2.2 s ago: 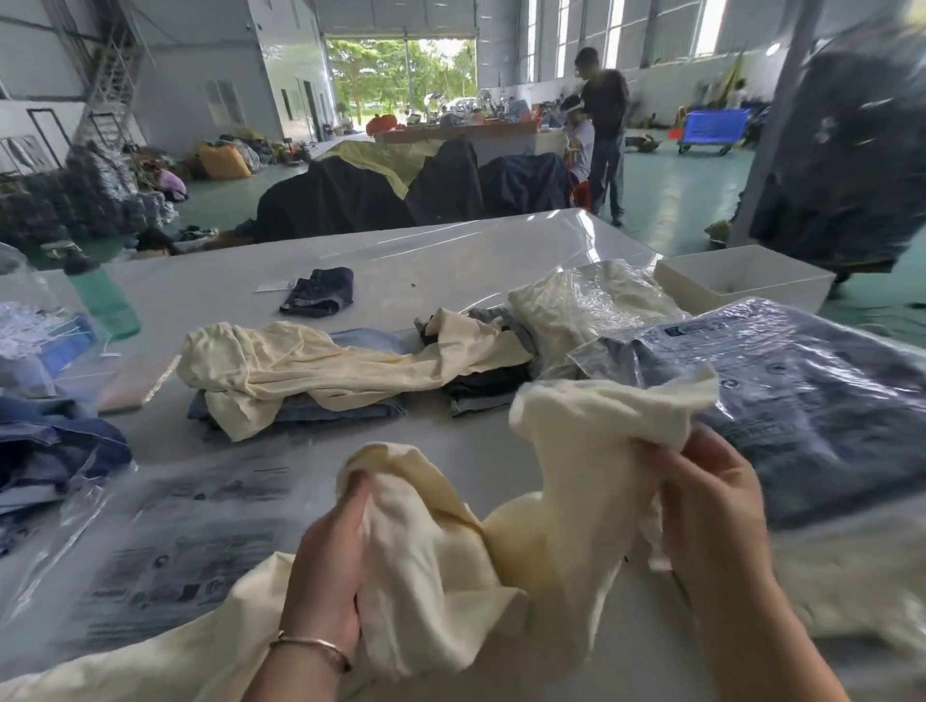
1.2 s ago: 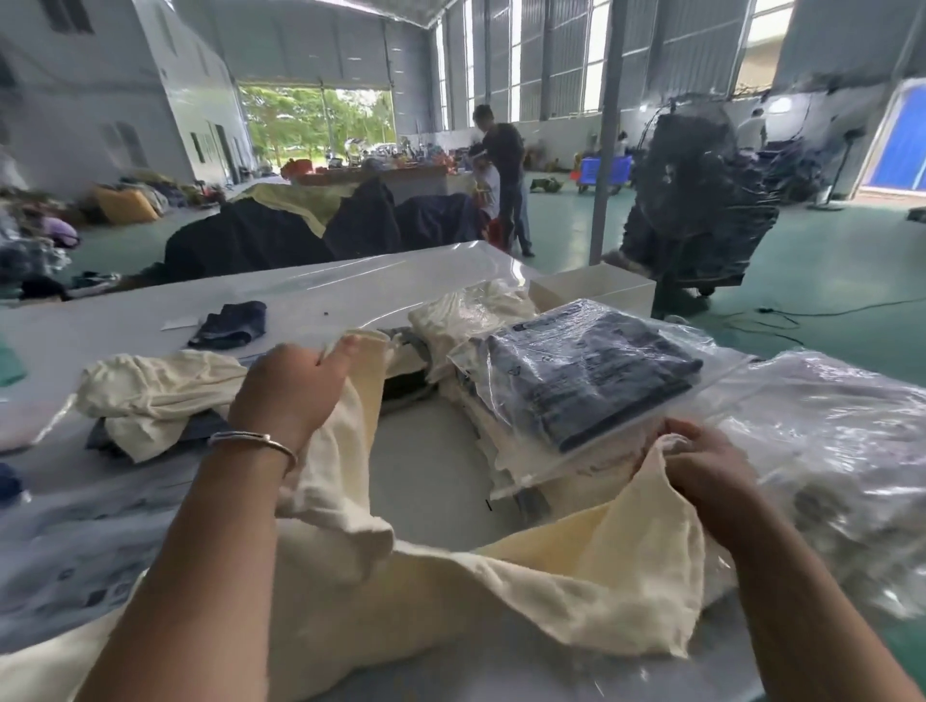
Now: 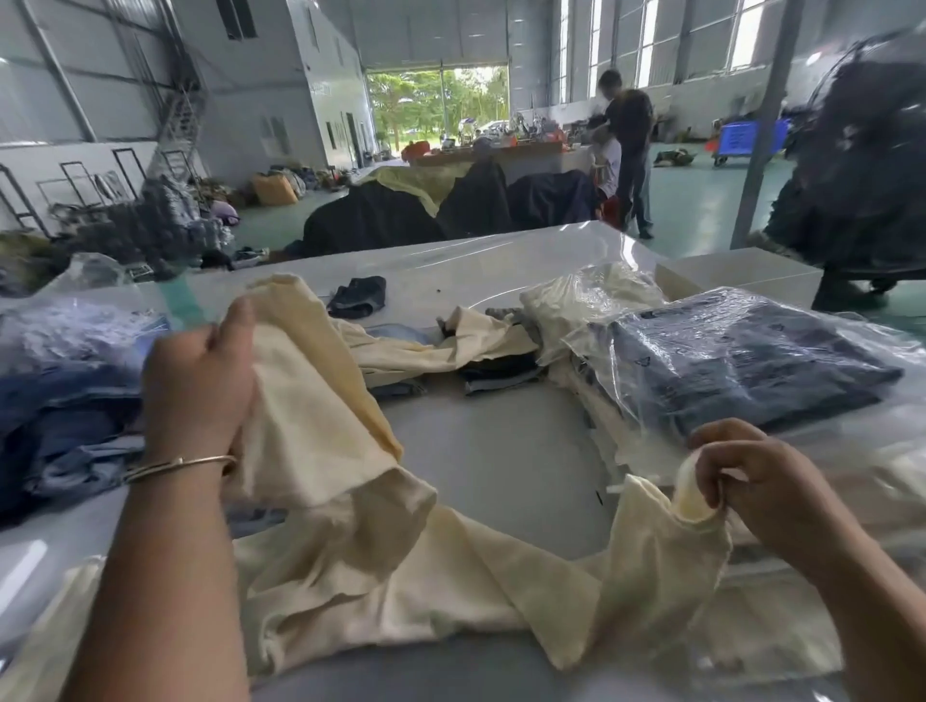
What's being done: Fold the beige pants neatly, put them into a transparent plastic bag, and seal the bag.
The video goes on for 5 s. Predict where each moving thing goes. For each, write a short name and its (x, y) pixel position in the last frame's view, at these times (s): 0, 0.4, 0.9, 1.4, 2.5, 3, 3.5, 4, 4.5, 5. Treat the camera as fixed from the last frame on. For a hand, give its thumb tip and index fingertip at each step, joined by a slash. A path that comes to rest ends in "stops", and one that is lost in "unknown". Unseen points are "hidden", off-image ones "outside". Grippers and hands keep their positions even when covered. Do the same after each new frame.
beige pants: (369, 564) (325, 572) (374, 563) (449, 525) (432, 519) (461, 586) (394, 571) (388, 582) (391, 567) (561, 476)
left hand: (238, 292)/(244, 366) (449, 455)/(439, 412) (605, 579)/(589, 544) (490, 349)/(507, 335) (490, 303)/(525, 287) (584, 396)/(536, 429) (614, 508)/(599, 531) (568, 407)/(566, 438) (574, 402)/(563, 411) (592, 266)/(598, 270)
right hand: (723, 503)/(714, 510) (680, 500)/(642, 500) (631, 477)/(636, 469) (637, 545)/(675, 523) (762, 345)/(729, 336) (671, 442)/(651, 405) (628, 506)/(633, 537) (598, 451)/(576, 417) (608, 500)/(610, 434) (712, 428)/(749, 344)

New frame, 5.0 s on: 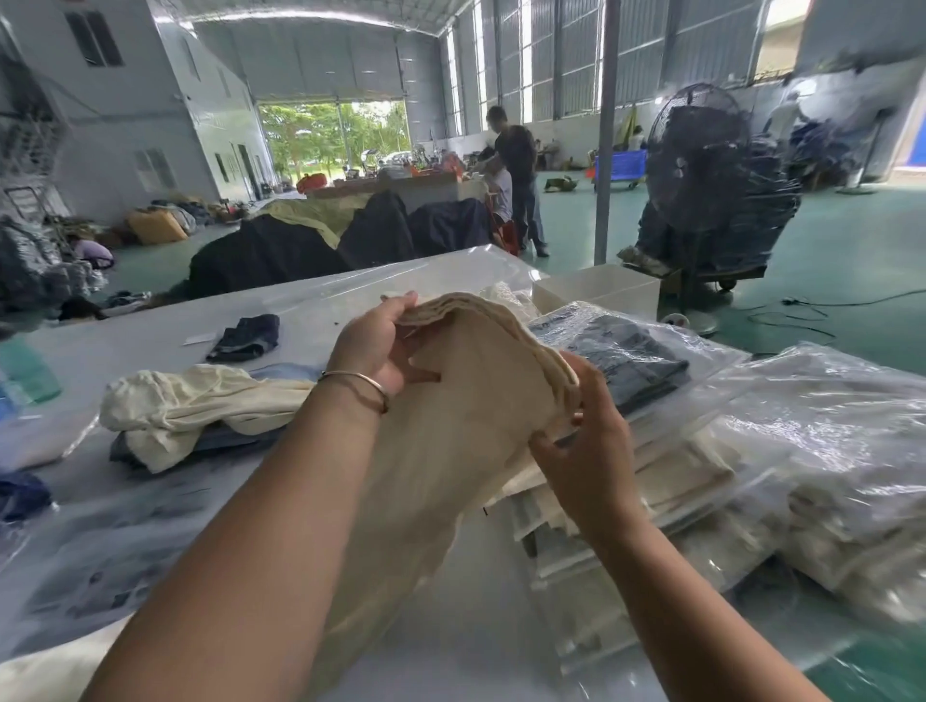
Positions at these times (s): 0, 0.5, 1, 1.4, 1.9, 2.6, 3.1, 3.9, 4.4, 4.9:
beige pants: (405, 499) (434, 463) (424, 462) (365, 569) (316, 590) (214, 646) (202, 650) (160, 602) (181, 611) (188, 639)
left hand: (421, 299)/(424, 302) (452, 292)/(452, 295) (456, 277)/(471, 283) (491, 624)/(464, 592) (305, 692)/(327, 677) (144, 680)/(137, 644) (174, 628)/(139, 580) (77, 558)/(32, 583) (121, 644)/(129, 597) outside/(98, 664)
right hand: (531, 434)/(549, 357) (517, 403)/(588, 338) (541, 371)/(543, 389) (592, 399)/(585, 401) (587, 374)/(591, 369) (320, 595)/(301, 558) (291, 629)/(283, 534) (383, 454)/(400, 416) (434, 500)/(450, 484) (454, 475)/(462, 482)

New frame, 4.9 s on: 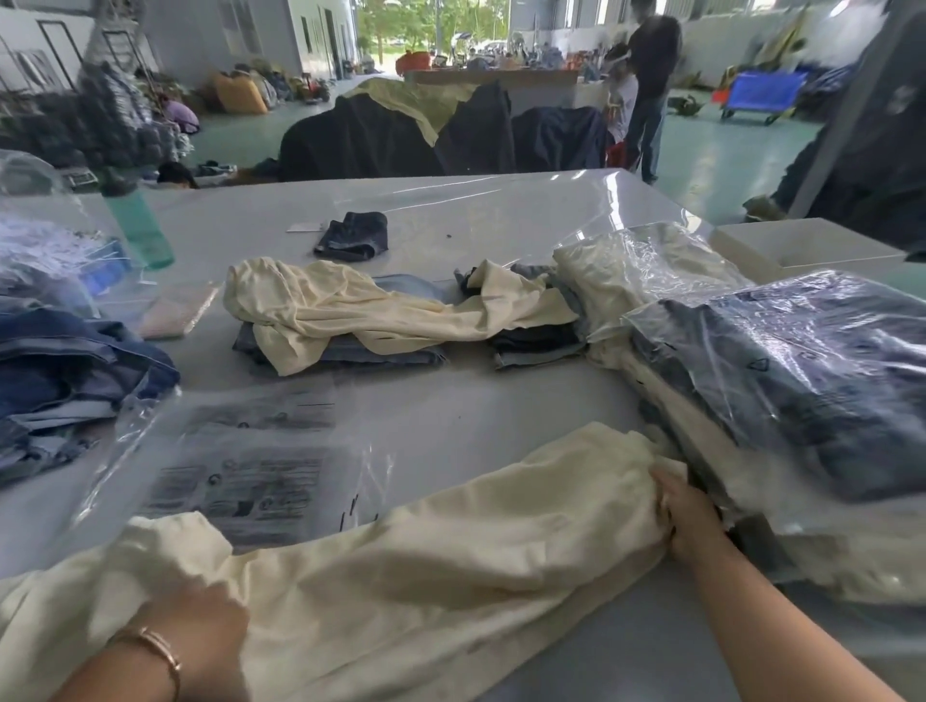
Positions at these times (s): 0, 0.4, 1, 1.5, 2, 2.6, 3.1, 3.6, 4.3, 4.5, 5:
beige pants: (347, 593) (385, 587) (422, 585) (445, 558) (478, 552) (467, 554) (467, 560) (457, 548) (401, 571) (385, 578) (396, 606)
left hand: (262, 664)/(253, 594) (555, 641)/(542, 576) (620, 603)/(608, 580) (587, 490)/(588, 481) (637, 460)/(639, 457) (627, 454)/(607, 456) (693, 597)/(700, 599) (700, 596)/(711, 561) (444, 619)/(447, 614) (418, 653)/(426, 625) outside
right hand: (646, 469)/(643, 473) (645, 486)/(650, 475) (663, 494)/(650, 490) (649, 509)/(646, 490) (648, 471)/(656, 425) (628, 505)/(611, 443) (639, 489)/(642, 479) (629, 493)/(618, 485) (666, 400)/(664, 410) (663, 408)/(668, 419) (671, 410)/(679, 430)

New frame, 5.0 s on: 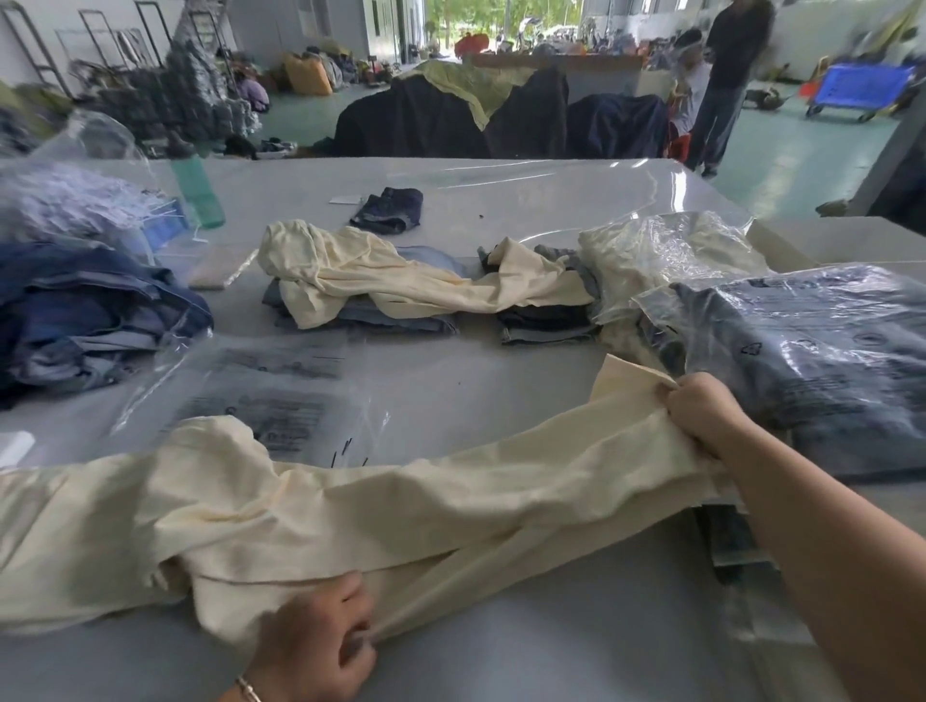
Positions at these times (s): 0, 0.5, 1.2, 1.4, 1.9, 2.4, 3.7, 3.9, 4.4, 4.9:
beige pants: (362, 528) (370, 519) (344, 529) (348, 533) (326, 513) (393, 521) (370, 545) (388, 547) (412, 528) (404, 523)
left hand: (365, 637)/(356, 627) (342, 541)/(342, 549) (270, 616)/(288, 578) (323, 650)/(333, 582) (483, 347)/(485, 357) (328, 297)/(347, 309) (590, 437)/(584, 415) (718, 567)/(682, 523) (703, 454)/(655, 461) (652, 523)/(668, 518)
right hand: (658, 388)/(665, 409) (659, 352)/(669, 383) (647, 351)/(655, 368) (616, 334)/(609, 343) (578, 328)/(562, 345) (645, 437)/(646, 438) (685, 478)/(655, 475) (710, 464)/(643, 478) (656, 573)/(634, 501) (648, 489)/(627, 493)

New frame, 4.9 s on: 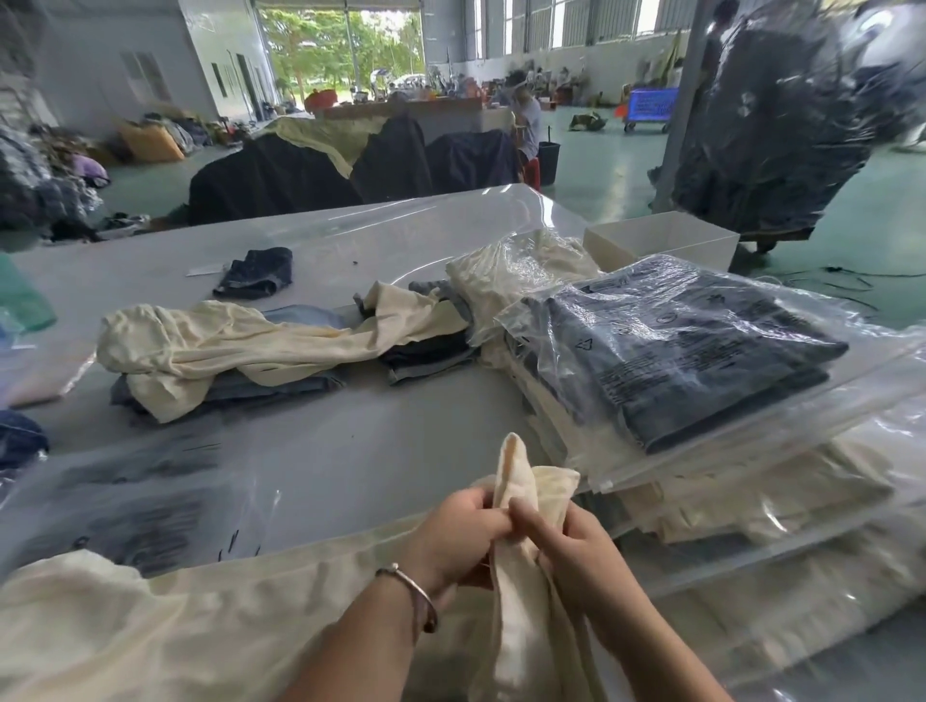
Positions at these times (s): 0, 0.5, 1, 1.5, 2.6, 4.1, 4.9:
beige pants: (275, 615) (233, 643) (161, 662) outside (505, 568) (313, 596) (352, 574)
left hand: (523, 529)/(537, 520) (476, 448)/(458, 504) (436, 498)/(437, 550) (443, 434)/(447, 444) (599, 270)/(602, 277) outside (50, 671)/outside
right hand: (503, 502)/(498, 508) (478, 421)/(497, 467) (417, 459)/(419, 464) (479, 582)/(501, 456) (787, 379)/(786, 387) (440, 396)/(446, 412) (304, 645)/(309, 588)

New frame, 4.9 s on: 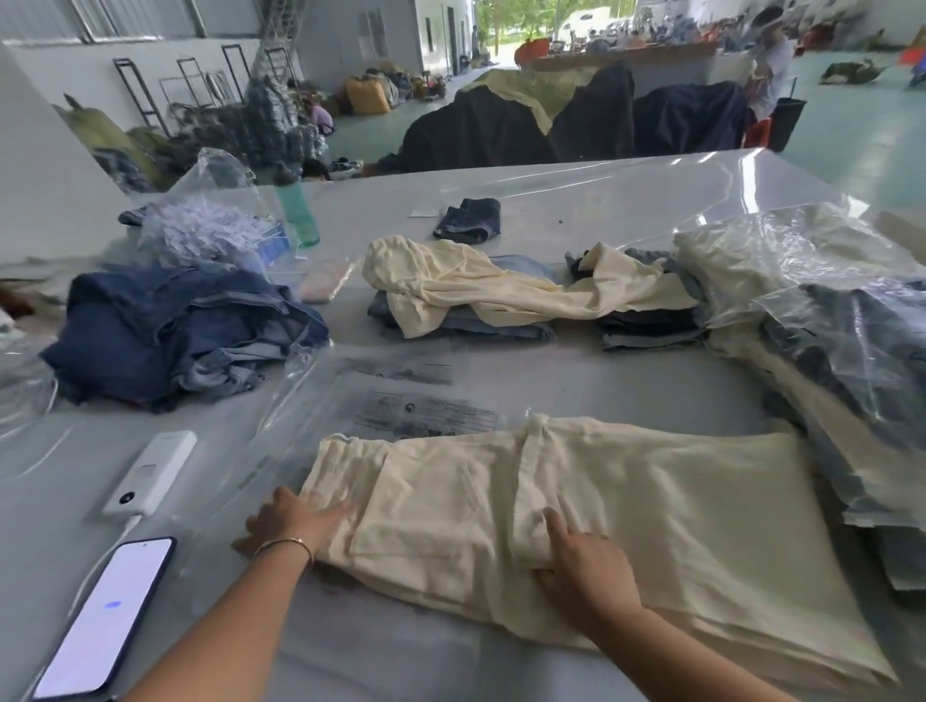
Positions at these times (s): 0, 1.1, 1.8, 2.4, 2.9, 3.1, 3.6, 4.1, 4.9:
beige pants: (579, 514) (508, 533) (520, 534) (536, 547) (625, 549) (631, 559) (612, 565) (620, 558) (618, 534)
left hand: (351, 500)/(286, 503) (513, 488)/(483, 485) (502, 510)/(471, 516) (525, 497)/(495, 439) (733, 477)/(697, 487) (762, 485)/(711, 492) (750, 456)/(710, 501) (720, 474)/(714, 466) (712, 489)/(697, 493)
right hand: (538, 558)/(541, 512) (583, 661)/(579, 575) (797, 679)/(744, 593) outside/(753, 639) (765, 648)/(729, 625) (765, 653)/(736, 599) (760, 647)/(735, 608) (782, 695)/(767, 662) (735, 513)/(721, 499)

